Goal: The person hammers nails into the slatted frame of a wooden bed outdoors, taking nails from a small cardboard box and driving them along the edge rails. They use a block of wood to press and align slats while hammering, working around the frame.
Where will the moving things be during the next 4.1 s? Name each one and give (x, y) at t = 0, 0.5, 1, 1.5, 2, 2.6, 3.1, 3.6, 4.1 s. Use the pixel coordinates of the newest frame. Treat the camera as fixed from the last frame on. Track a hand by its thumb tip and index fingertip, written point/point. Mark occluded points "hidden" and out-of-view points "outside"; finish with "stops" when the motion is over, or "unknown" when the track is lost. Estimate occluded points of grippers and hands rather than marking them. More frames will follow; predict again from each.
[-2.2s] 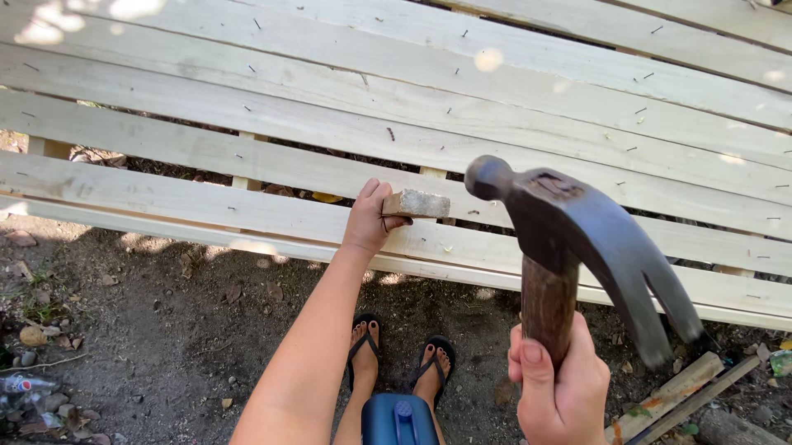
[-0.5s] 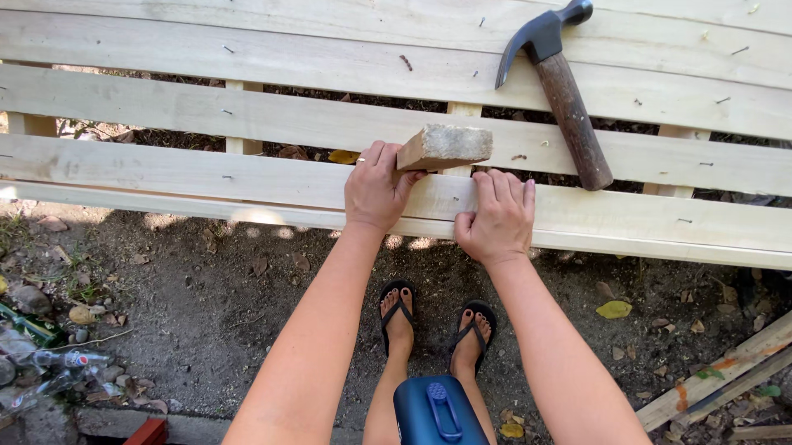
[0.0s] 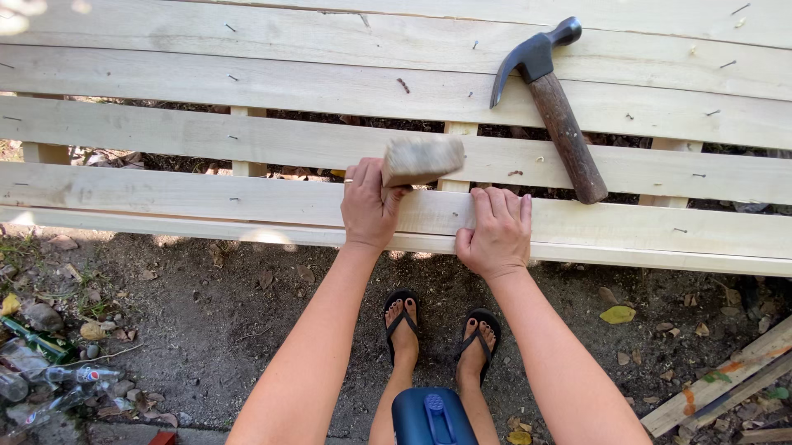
short wooden block: (421, 162) (356, 76) stops
left hand: (412, 182)/(389, 166) (387, 143)/(385, 163) (384, 208)/(370, 181) (381, 206)/(376, 188) (380, 207)/(374, 194) (377, 217)/(375, 184) (386, 205)/(381, 190) (383, 218)/(376, 184) (380, 218)/(373, 184)
right hand: (469, 228)/(477, 191) (471, 228)/(479, 189) (473, 227)/(480, 189) (386, 239)/(390, 182) (383, 223)/(386, 185) (383, 228)/(386, 180) stops

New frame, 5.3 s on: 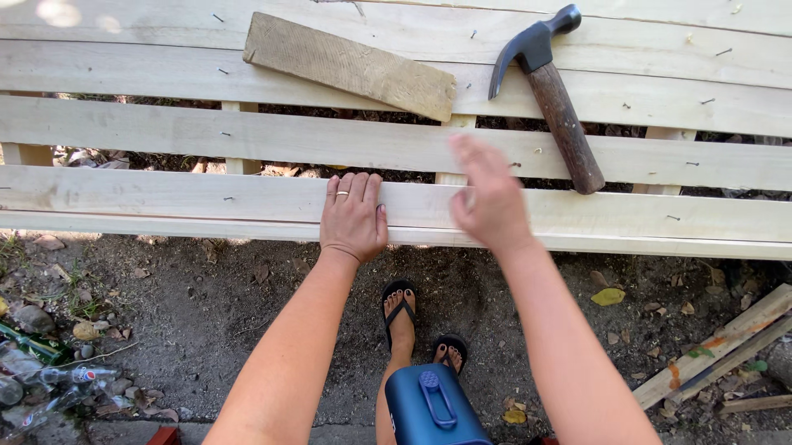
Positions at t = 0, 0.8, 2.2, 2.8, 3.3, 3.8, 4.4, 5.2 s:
claw hammer with wooden handle: (552, 96) (487, 271) (523, 232) (544, 130) (541, 73) (551, 51) (547, 46) (527, 45)
left hand: (380, 208)/(372, 175) (378, 208)/(371, 175) (384, 211)/(374, 175) (387, 214)/(384, 168) (387, 212)/(381, 168) (428, 195)/(385, 180) (422, 188)/(381, 173) (380, 40)/(327, 86)
right hand: (466, 188)/(453, 136) (474, 290)/(481, 287) (504, 258)/(504, 261) (534, 153)/(565, 134) (523, 86)/(542, 51) (514, 56)/(524, 8) (508, 55)/(522, 16) (504, 64)/(512, 22)

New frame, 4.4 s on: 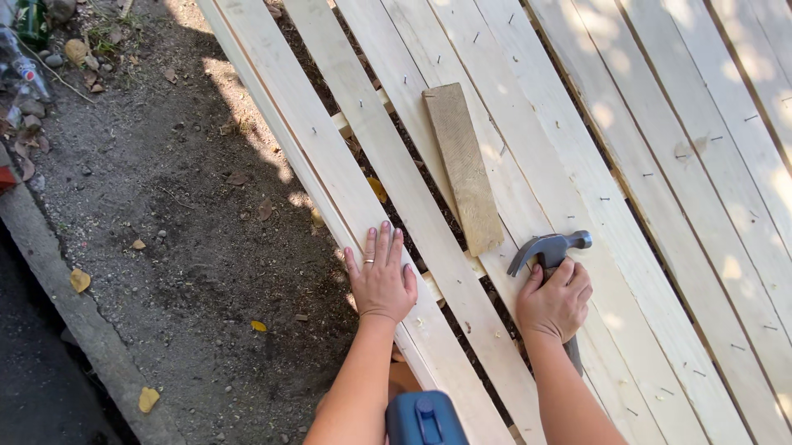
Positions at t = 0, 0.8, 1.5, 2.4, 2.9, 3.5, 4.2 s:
claw hammer with wooden handle: (558, 292) (551, 278) (554, 283) (554, 280) (592, 307) (542, 324) (505, 326)
short wooden block: (463, 168) (458, 159) (378, 177) (393, 221) (421, 230) stops
left hand: (406, 269)/(397, 231) (488, 173)/(436, 155) (411, 218)/(375, 189) (417, 239)/(393, 215) (436, 243)/(407, 217) stops
right hand: (536, 269)/(564, 261) (528, 270)/(557, 257) (533, 265)/(562, 252) (535, 262)/(562, 249) (620, 302)/(558, 264) (523, 293)/(515, 297) (478, 306)/(487, 302)

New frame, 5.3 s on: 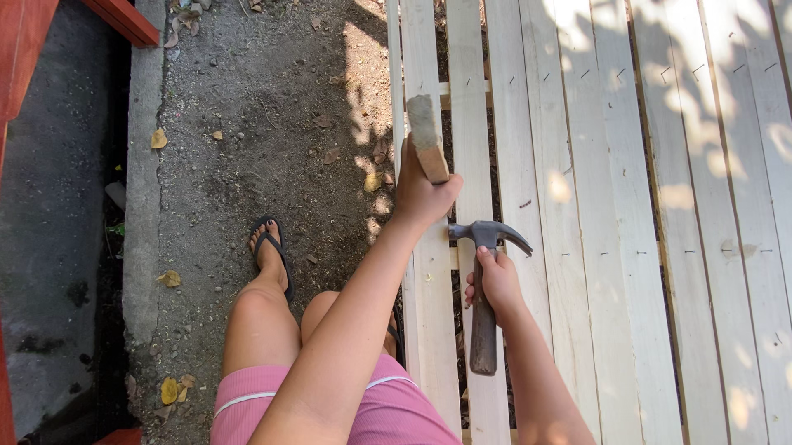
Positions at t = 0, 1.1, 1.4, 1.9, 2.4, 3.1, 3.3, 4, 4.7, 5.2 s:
claw hammer with wooden handle: (485, 284) (496, 287) (527, 269) (572, 265) (599, 271) (552, 286) (543, 297) (494, 321) (499, 277) (480, 293)
short wooden block: (428, 141) (458, 168) (461, 170) (462, 172) (456, 166) (453, 165) (455, 167) (441, 168) (371, 192) (389, 182)
left hand: (453, 174)/(430, 138) (466, 203)/(451, 170) (466, 204)/(452, 171) (469, 206)/(455, 170) (469, 204)/(451, 169) (467, 203)/(449, 166) (470, 206)/(451, 170) (449, 204)/(432, 168) (406, 202)/(392, 180) (415, 199)/(385, 162)
right hand: (486, 246)/(481, 260) (480, 274)/(484, 269) (506, 261)/(516, 258) (555, 249)/(562, 252) (571, 251)/(578, 254) (535, 271)/(542, 268) (520, 285)/(530, 275) (481, 291)/(477, 295) (489, 248)/(487, 258) (463, 286)/(476, 283)

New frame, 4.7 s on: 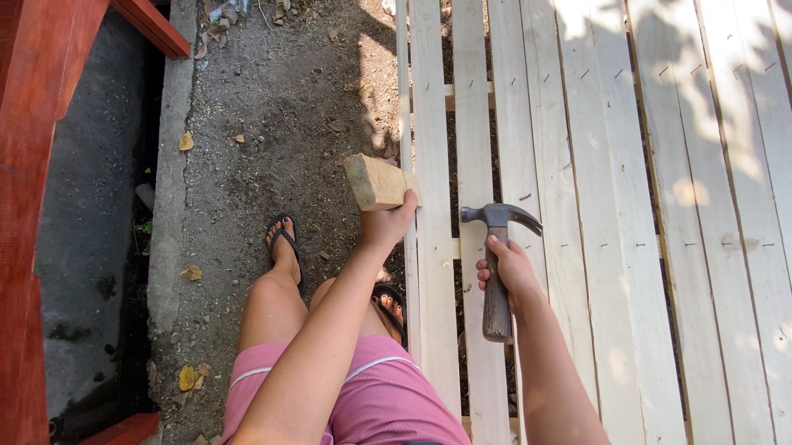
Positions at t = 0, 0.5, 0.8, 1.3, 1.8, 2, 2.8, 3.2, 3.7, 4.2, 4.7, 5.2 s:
claw hammer with wooden handle: (497, 262) (479, 273) (470, 276) (464, 287) (523, 258) (555, 268) (555, 284) stops
short wooden block: (379, 183) (394, 173) (394, 168) (394, 167) (400, 178) (432, 175) (474, 172) (435, 159) (457, 63) (511, 111) stops
left hand: (410, 193)/(398, 172) (419, 189)/(391, 155) (418, 185)/(387, 147) (418, 187)/(391, 152) (430, 181)/(386, 166) (437, 167)/(412, 165) (488, 189)/(471, 155) (463, 188)/(452, 146) (472, 70)/(454, 56) (410, 75)/(425, 69) (422, 83)/(444, 77) (425, 82)/(437, 80)
right hand: (489, 237)/(488, 248) (463, 271)/(476, 270) (456, 271)/(469, 273) (451, 287)/(466, 297) (513, 268)/(534, 255) (540, 272)/(570, 260) (519, 270)/(550, 251) (544, 283)/(591, 283) (453, 126)/(478, 111) (494, 128)/(521, 138) (387, 104)/(447, 100) (396, 100)/(444, 97)

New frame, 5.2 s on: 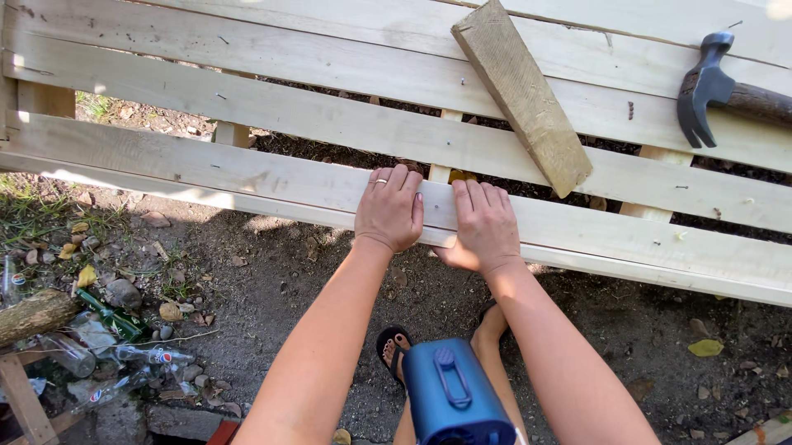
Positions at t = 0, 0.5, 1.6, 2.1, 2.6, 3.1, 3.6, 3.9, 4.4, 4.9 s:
claw hammer with wooden handle: (752, 103) (752, 103) (752, 103) (752, 103) (752, 103) (752, 103) (752, 103) (737, 109) (701, 129) outside
short wooden block: (521, 99) (521, 99) (529, 70) (505, 144) (424, 199) (480, 98) (673, 166) (672, 165) (675, 172) (645, 205)
left hand: (419, 197)/(417, 180) (425, 206)/(416, 178) (421, 206)/(412, 154) (372, 186)/(363, 141) (398, 200)/(418, 158) (476, 131)/(457, 101) (674, 186)/(667, 151) (673, 186)/(665, 152) (678, 193)/(671, 164) (632, 218)/(635, 190)
right hand: (437, 242)/(458, 182) (437, 246)/(459, 179) (508, 93)/(549, 27) (474, 171)/(483, 125) (416, 209)/(406, 174) (679, 198)/(683, 187) (786, 157)/(782, 147) (759, 147)/(780, 107) (715, 164)/(741, 128) (789, 202)/(782, 217)

